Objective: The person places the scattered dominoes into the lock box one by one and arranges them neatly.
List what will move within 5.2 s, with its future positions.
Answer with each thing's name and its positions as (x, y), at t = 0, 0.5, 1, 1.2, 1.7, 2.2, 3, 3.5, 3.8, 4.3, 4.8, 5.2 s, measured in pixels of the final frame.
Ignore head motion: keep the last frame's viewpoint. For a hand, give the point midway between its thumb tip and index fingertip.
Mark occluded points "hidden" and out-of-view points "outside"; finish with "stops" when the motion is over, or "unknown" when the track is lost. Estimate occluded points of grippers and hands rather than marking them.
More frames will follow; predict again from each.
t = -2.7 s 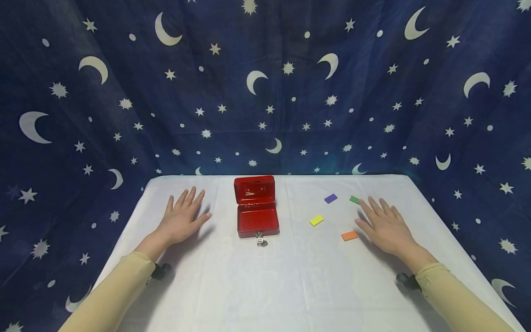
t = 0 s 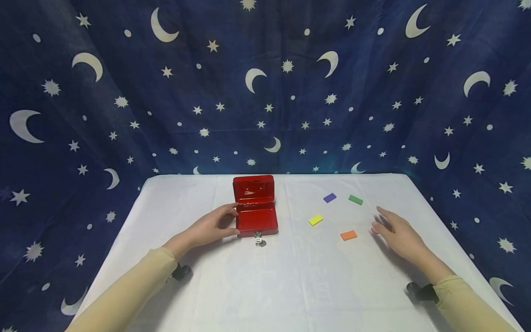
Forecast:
right hand: (379, 216) (385, 223) (386, 229) (388, 229) (385, 231) (385, 232) (380, 228) stops

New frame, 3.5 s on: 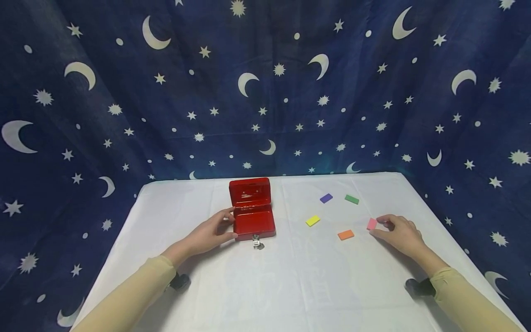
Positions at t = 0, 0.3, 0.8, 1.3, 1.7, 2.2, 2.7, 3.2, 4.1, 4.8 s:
pink domino: (372, 224) (372, 224) (372, 224) (371, 224) (371, 224) (371, 224) (371, 224) (370, 222) (340, 215) (316, 214)
right hand: (378, 228) (379, 227) (378, 227) (378, 228) (378, 227) (378, 227) (377, 227) (376, 225) (346, 218) (320, 217)

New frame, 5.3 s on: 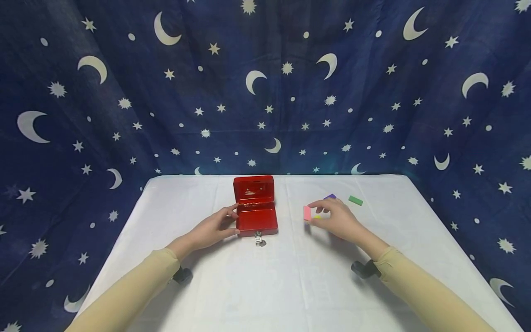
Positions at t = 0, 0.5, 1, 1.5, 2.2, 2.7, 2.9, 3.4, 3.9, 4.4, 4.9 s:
pink domino: (307, 213) (294, 215) (280, 215) (272, 212) (259, 209) (253, 210) (251, 210) (247, 212) (244, 215) (242, 218) (242, 222)
right hand: (311, 215) (298, 217) (285, 217) (276, 214) (263, 211) (257, 213) (255, 213) (251, 214) (248, 217) (246, 220) (245, 221)

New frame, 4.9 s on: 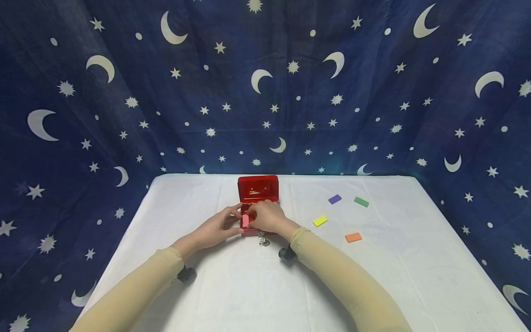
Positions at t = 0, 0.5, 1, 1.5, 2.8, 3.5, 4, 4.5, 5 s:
right hand: (249, 221) (249, 222) (248, 222) (249, 221) (253, 218) (304, 208) (346, 213) (359, 233) (359, 242)

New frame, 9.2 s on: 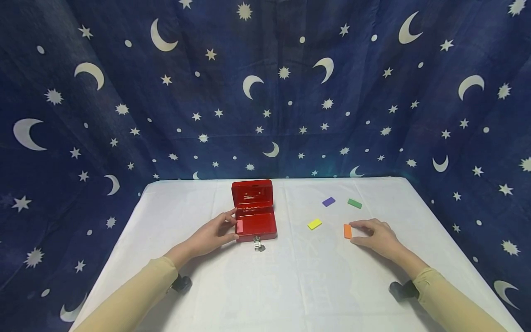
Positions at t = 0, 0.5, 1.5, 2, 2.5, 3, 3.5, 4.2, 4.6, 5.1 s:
orange domino: (348, 231) (348, 231) (347, 230) (347, 231) (347, 231) (348, 230) (346, 229) (322, 223) (304, 220) (285, 219)
right hand: (355, 234) (354, 234) (354, 234) (354, 234) (354, 234) (354, 234) (352, 232) (327, 225) (308, 223) (289, 221)

